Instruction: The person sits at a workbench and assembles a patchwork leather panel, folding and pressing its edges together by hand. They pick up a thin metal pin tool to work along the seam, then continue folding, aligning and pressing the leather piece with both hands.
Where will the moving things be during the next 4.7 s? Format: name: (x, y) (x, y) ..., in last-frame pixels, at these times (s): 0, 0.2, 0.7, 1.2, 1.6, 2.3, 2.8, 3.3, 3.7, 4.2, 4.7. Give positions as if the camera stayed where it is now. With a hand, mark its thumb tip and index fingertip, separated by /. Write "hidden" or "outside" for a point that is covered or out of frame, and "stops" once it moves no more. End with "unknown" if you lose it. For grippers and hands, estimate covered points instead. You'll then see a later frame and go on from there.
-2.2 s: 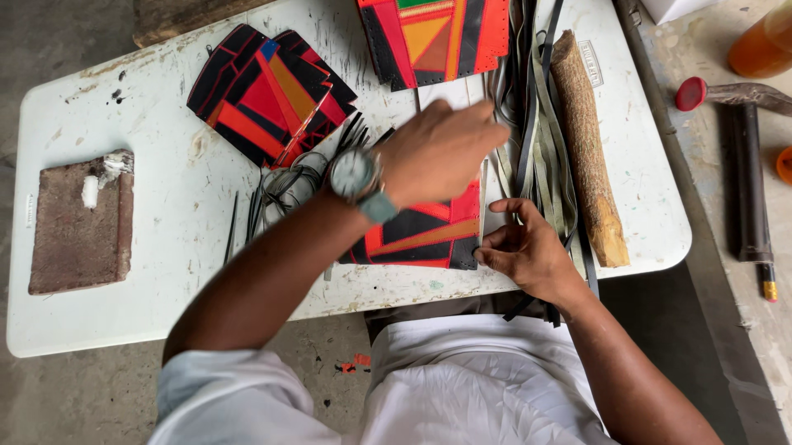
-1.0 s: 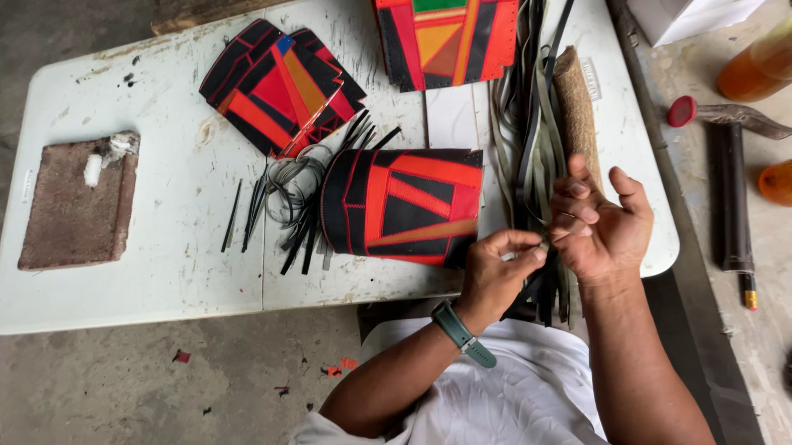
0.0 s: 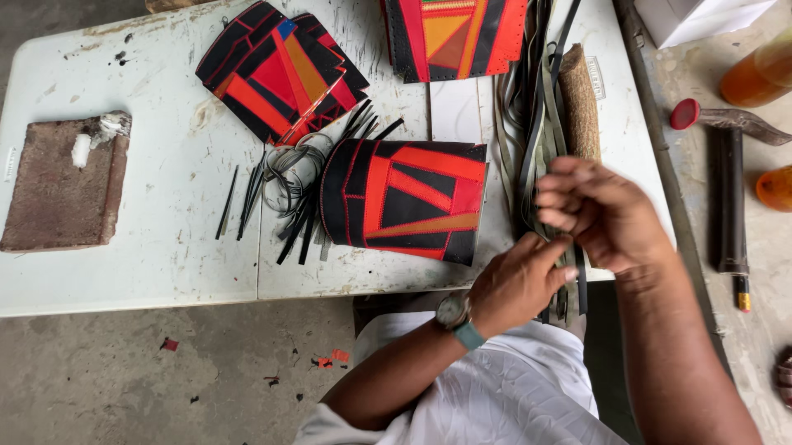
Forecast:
red and black patchwork leather pouch panel: (406, 199) (406, 199) (401, 190) (402, 199) (414, 207) (414, 212) (414, 212) (415, 214) (415, 215) (408, 208) (443, 172)
thin grey leather strip: hidden hidden (477, 206) (477, 211) (479, 208) (477, 207) (477, 208) (478, 209) (478, 209) (476, 203) (489, 119)
left hand: (564, 274)/(559, 250) (516, 283)/(521, 260) (463, 235)/(467, 207) (461, 175)/(475, 146) (466, 179)/(485, 153) (463, 183)/(479, 156) (464, 183)/(479, 155) (463, 185)/(479, 156) (463, 186)/(480, 169) (467, 169)/(476, 164) (433, 113)/(424, 102)
right hand: (592, 169)/(565, 160) (530, 195)/(506, 186) (506, 196)/(481, 196) (480, 198)/(475, 198) (489, 194)/(474, 190) (487, 197)/(475, 195) (489, 199)/(476, 196) (489, 200)/(478, 198) (488, 203)/(479, 199) (489, 194)/(479, 192) (525, 171)/(538, 108)

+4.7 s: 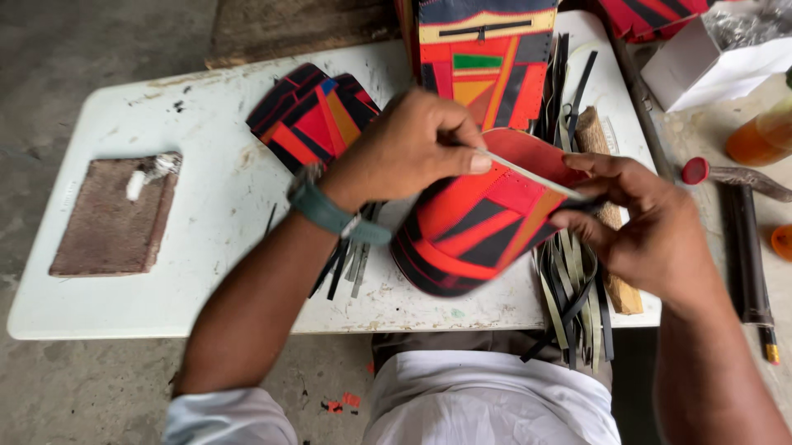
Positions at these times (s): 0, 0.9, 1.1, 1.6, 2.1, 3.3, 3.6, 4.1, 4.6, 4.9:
red and black patchwork leather pouch panel: (483, 220) (504, 307) (505, 311) (505, 320) (499, 325) (494, 315) (496, 244) (480, 284) (516, 275) (519, 263)
thin grey leather strip: (530, 176) (514, 229) (534, 239) (530, 254) (529, 250) (507, 233) (490, 245) (458, 285) (509, 287) (509, 283)
left hand: (483, 170)/(473, 159) (498, 259)/(488, 221) (519, 259)/(508, 248) (507, 269)/(512, 248) (519, 254)/(506, 245) (461, 227)/(456, 223) (446, 267)/(399, 198) (465, 285)/(442, 218) (510, 271)/(478, 205) (510, 269)/(479, 205)
right hand: (563, 222)/(574, 167) (548, 243)/(534, 225) (547, 255)/(535, 230) (573, 284)/(568, 222) (548, 260)/(552, 231) (537, 263)/(533, 220) (506, 294)/(531, 267) (529, 404)/(541, 391) (590, 253)/(550, 203) (573, 233)/(548, 198)

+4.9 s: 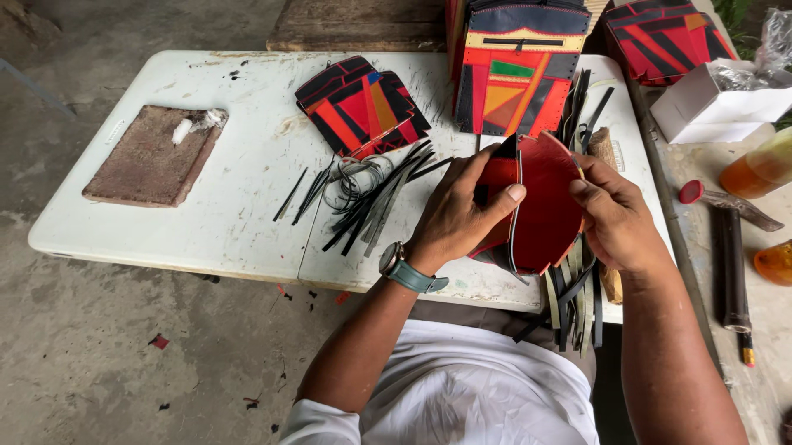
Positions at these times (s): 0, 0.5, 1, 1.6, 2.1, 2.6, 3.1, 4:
red and black patchwork leather pouch panel: (526, 205) (513, 253) (525, 259) (524, 256) (525, 255) (528, 260) (533, 260) (536, 264)
thin grey leather strip: (516, 213) (511, 251) (513, 264) (504, 261) (511, 259) (509, 269) (522, 273) (525, 282)
left hand: (520, 192)/(500, 147) (519, 236)/(517, 166) (523, 238)/(528, 170) (516, 239)/(532, 170) (522, 243)/(545, 180) (529, 242)/(558, 178) (534, 242)/(557, 176) (536, 245)/(562, 181)
right hand: (575, 185)/(557, 160) (562, 224)/(534, 175) (536, 229)/(535, 187) (541, 220)/(536, 176) (557, 226)/(549, 181) (564, 208)/(559, 193) (560, 208)/(562, 194) (565, 209)/(567, 195)

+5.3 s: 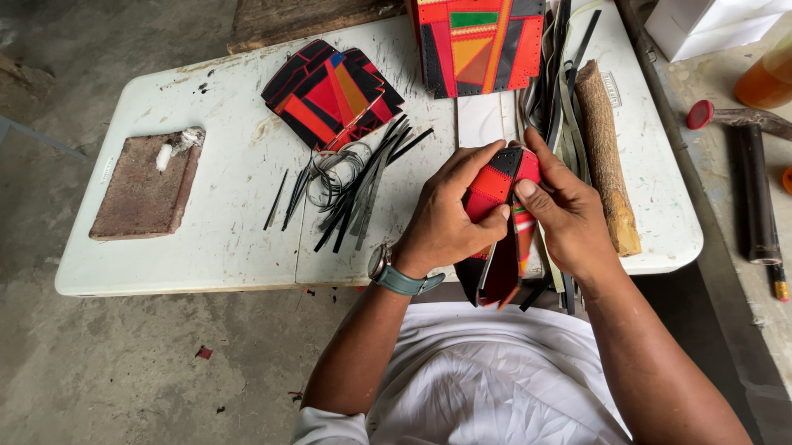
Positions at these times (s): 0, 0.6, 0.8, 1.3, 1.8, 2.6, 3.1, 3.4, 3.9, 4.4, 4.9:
red and black patchwork leather pouch panel: (501, 222) (506, 227) (505, 227) (493, 231) (499, 240) (492, 238) stops
thin grey leather strip: (493, 251) (479, 260) (477, 262) (488, 236) (497, 245) (492, 240) (493, 247) (493, 250) (493, 254) (494, 245) (489, 250)
left hand: (503, 209)/(499, 140) (510, 194)/(505, 135) (511, 197)/(508, 139) (507, 184)/(514, 150) (515, 179)/(516, 160) (504, 183)/(509, 155) (501, 196)/(496, 158) (496, 191)/(496, 158) (498, 189)/(503, 159) (501, 187)/(506, 152) (497, 192)/(500, 158)
right hand: (520, 186)/(529, 136) (538, 173)/(524, 153) (535, 175)/(528, 149) (532, 176)/(525, 150) (534, 182)/(523, 153) (530, 195)/(517, 149) (517, 207)/(531, 150) (514, 206)/(532, 148) (510, 203)/(527, 147) (520, 197)/(547, 134) (501, 242)/(529, 159)

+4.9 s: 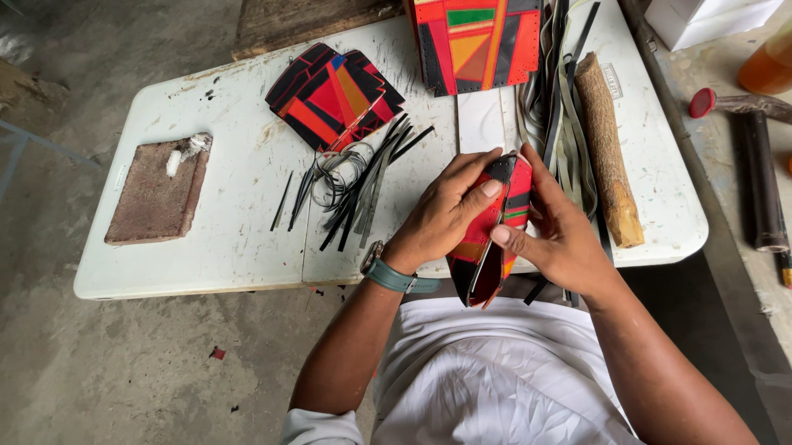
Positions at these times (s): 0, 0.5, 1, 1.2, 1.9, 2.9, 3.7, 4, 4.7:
red and black patchwork leather pouch panel: (490, 230) (492, 231) (494, 234) (494, 233) (492, 233) (491, 211) (501, 203) (507, 204) (503, 215)
thin grey leather strip: (489, 242) (492, 237) (495, 243) (494, 237) (487, 257) (481, 240) (505, 212) (509, 195) (506, 215)
left hand: (495, 184)/(498, 150) (493, 179)/(500, 153) (500, 188)/(499, 159) (500, 184)/(498, 151) (488, 227)/(475, 153) (448, 261)/(426, 207) (516, 190)/(503, 100) (502, 157)/(518, 107) (514, 173)/(525, 120)
right hand: (500, 233)/(527, 150) (516, 191)/(523, 149) (517, 194)/(531, 151) (521, 206)/(530, 157) (516, 220)/(531, 168) (501, 213)/(534, 158) (531, 188)/(546, 127) (524, 190)/(526, 127) (530, 171)/(535, 115)

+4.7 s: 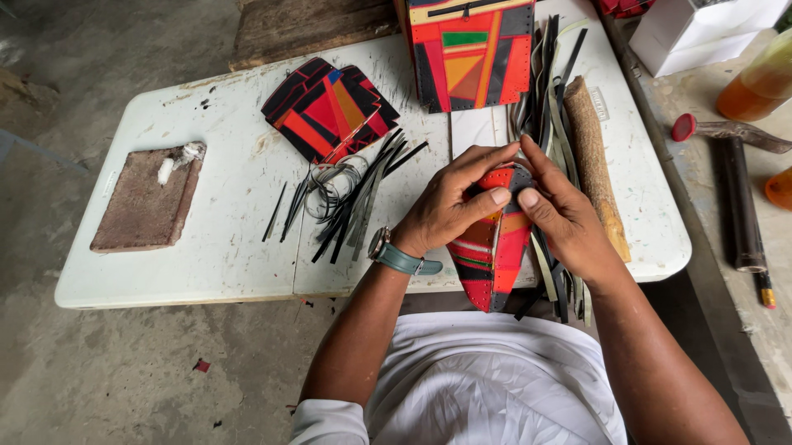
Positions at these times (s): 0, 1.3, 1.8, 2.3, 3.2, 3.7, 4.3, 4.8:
red and black patchwork leather pouch panel: (495, 235) (505, 219) (505, 227) (504, 214) (501, 228) (501, 232) (499, 233) (504, 220)
thin grey leather strip: (497, 235) (512, 216) (512, 222) (508, 207) (511, 224) (506, 224) (508, 225) (509, 218)
left hand: (506, 195)/(516, 144) (518, 167)/(513, 151) (519, 173)/(514, 163) (508, 161)/(511, 139) (507, 222)/(499, 148) (504, 226)/(496, 149) (503, 230)/(498, 152) (507, 258)/(487, 154)
right hand: (521, 193)/(526, 138) (548, 167)/(552, 160) (541, 173)/(550, 166) (520, 208)/(557, 168) (516, 234)/(528, 158) (513, 229)/(526, 160) (516, 230)/(526, 162) (521, 217)/(542, 156)

